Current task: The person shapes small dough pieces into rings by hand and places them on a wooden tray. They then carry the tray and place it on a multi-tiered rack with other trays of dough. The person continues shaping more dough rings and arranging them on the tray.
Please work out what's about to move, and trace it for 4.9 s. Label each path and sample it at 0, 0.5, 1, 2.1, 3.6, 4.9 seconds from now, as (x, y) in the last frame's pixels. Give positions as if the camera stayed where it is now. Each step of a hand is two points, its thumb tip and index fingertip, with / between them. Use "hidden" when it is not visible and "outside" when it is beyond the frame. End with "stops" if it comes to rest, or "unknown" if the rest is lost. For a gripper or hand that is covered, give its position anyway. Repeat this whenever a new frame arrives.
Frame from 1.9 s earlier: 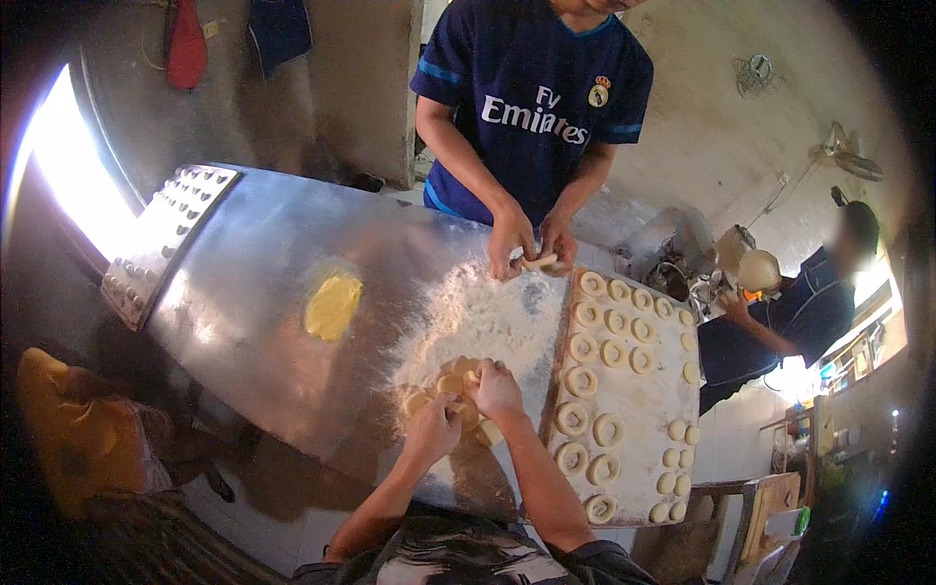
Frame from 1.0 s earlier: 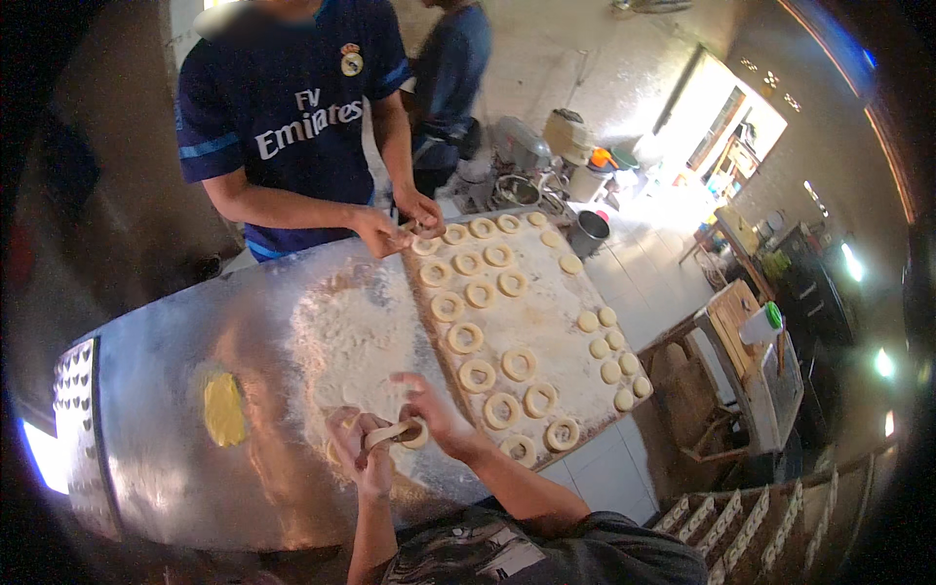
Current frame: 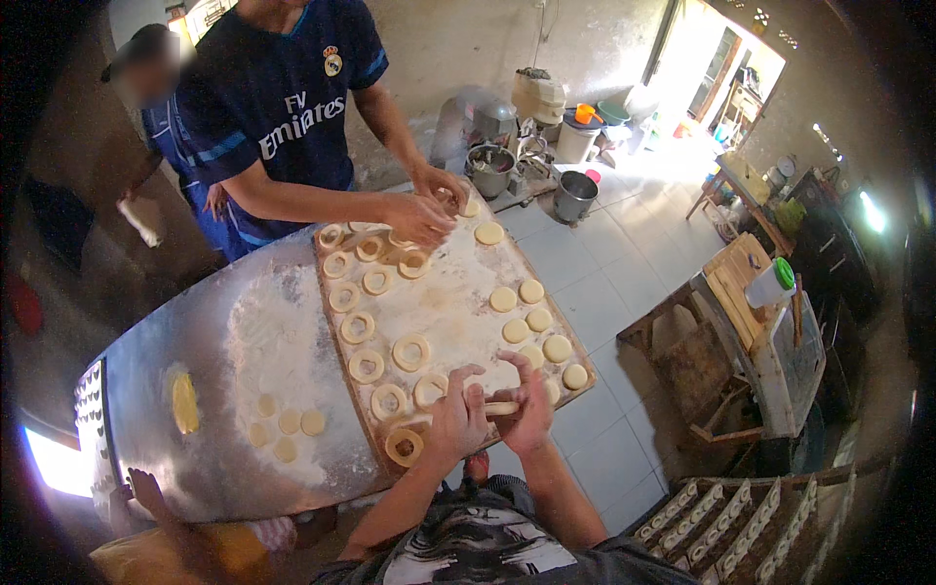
dough piece shaped into a ring: hidden hidden (549, 393) (267, 364) (368, 368) (488, 354)
left hand: (477, 381)/(475, 366) (498, 387)/(477, 356) (518, 373)/(505, 350) (268, 379)/(266, 371) (366, 355)/(372, 351) (471, 367)/(467, 328)
right hand: (533, 375)/(501, 356) (522, 385)/(550, 345) (544, 396)/(560, 379) (283, 365)/(280, 355) (378, 360)/(372, 344) (494, 367)/(495, 342)

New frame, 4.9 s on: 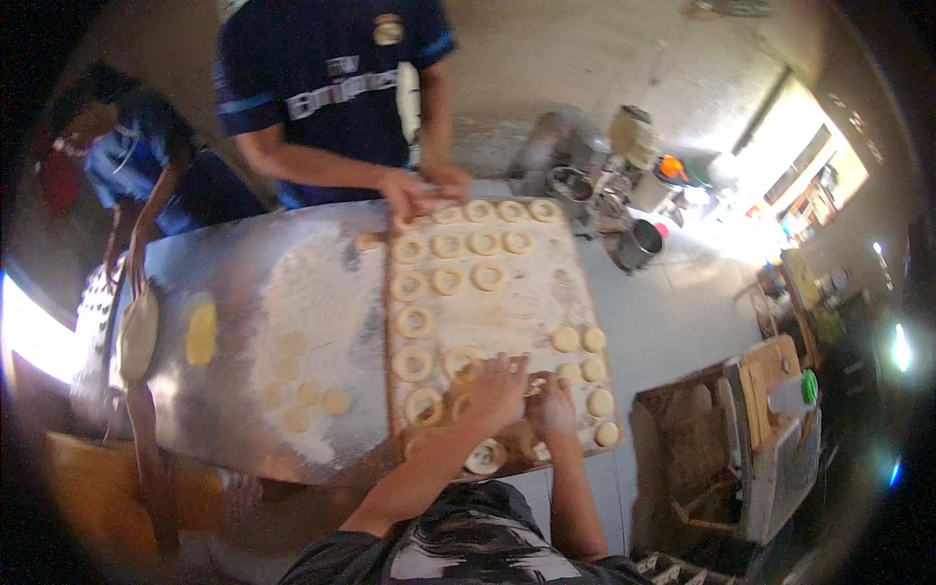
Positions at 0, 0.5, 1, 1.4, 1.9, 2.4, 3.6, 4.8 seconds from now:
dough piece shaped into a ring: hidden (326, 395) (308, 387) (316, 367) (385, 389) (482, 382) (515, 330) hidden
left hand: (512, 394)/(521, 356) (326, 406)/(319, 403) (314, 397)/(313, 393) (321, 369)/(314, 353) (365, 365)/(375, 362) (467, 369)/(471, 365) (490, 353)/(483, 318) (397, 385)/(390, 366)
right hand: (532, 399)/(541, 376) (358, 401)/(364, 387) (320, 402)/(330, 374) (331, 374)/(337, 342) (397, 354)/(383, 338) (495, 361)/(480, 342) (509, 353)/(527, 324) (458, 353)/(458, 334)

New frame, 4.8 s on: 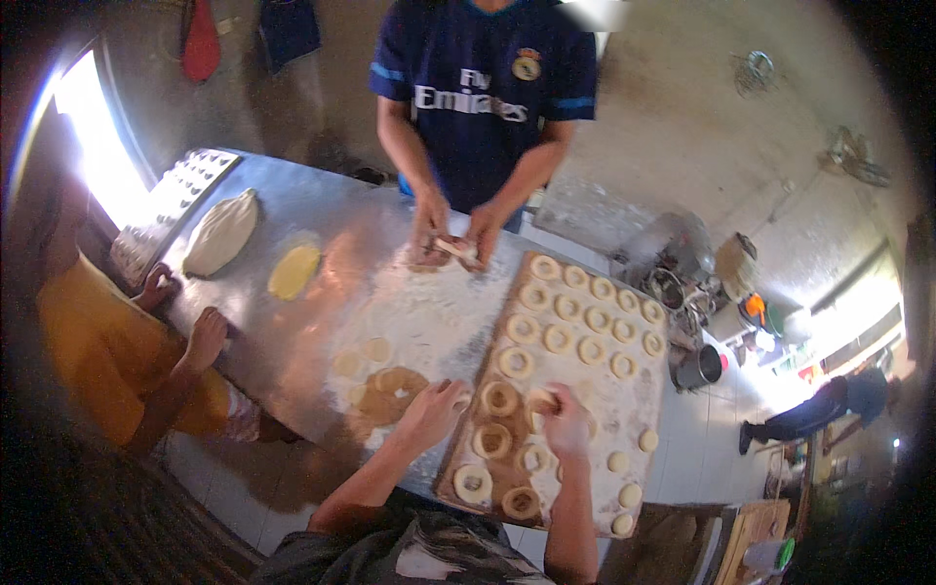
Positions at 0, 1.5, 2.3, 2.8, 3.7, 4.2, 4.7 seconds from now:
dough piece shaped into a ring: (543, 399) (418, 372) (589, 480) (595, 477) (603, 477) stops
dough piece shaped into a ring: (622, 524) (622, 524) (622, 524) (621, 521) (621, 517) (429, 336) (410, 317)
left hand: (471, 409)/(473, 390) (413, 363)/(420, 368) (594, 453)/(592, 448) (628, 447)/(624, 424) (635, 482)/(643, 471) (397, 307)/(395, 294) (402, 329)/(402, 319)
right hand: (538, 405)/(545, 389) (428, 367)/(436, 344) (622, 469)/(618, 442) (634, 456)/(662, 449) (605, 514)/(623, 504) (430, 342)/(437, 332) (409, 330)/(418, 316)

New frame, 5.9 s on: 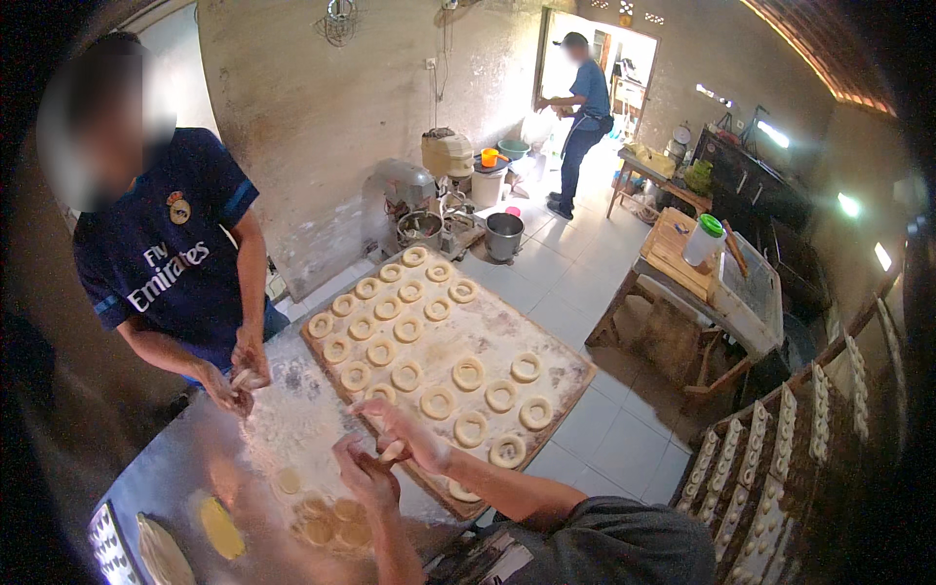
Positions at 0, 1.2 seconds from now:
dough piece shaped into a ring: (390, 452) (545, 375)
left hand: (354, 444)/(359, 438) (547, 386)/(520, 360)
right hand: (375, 426)/(353, 410) (550, 385)/(558, 349)

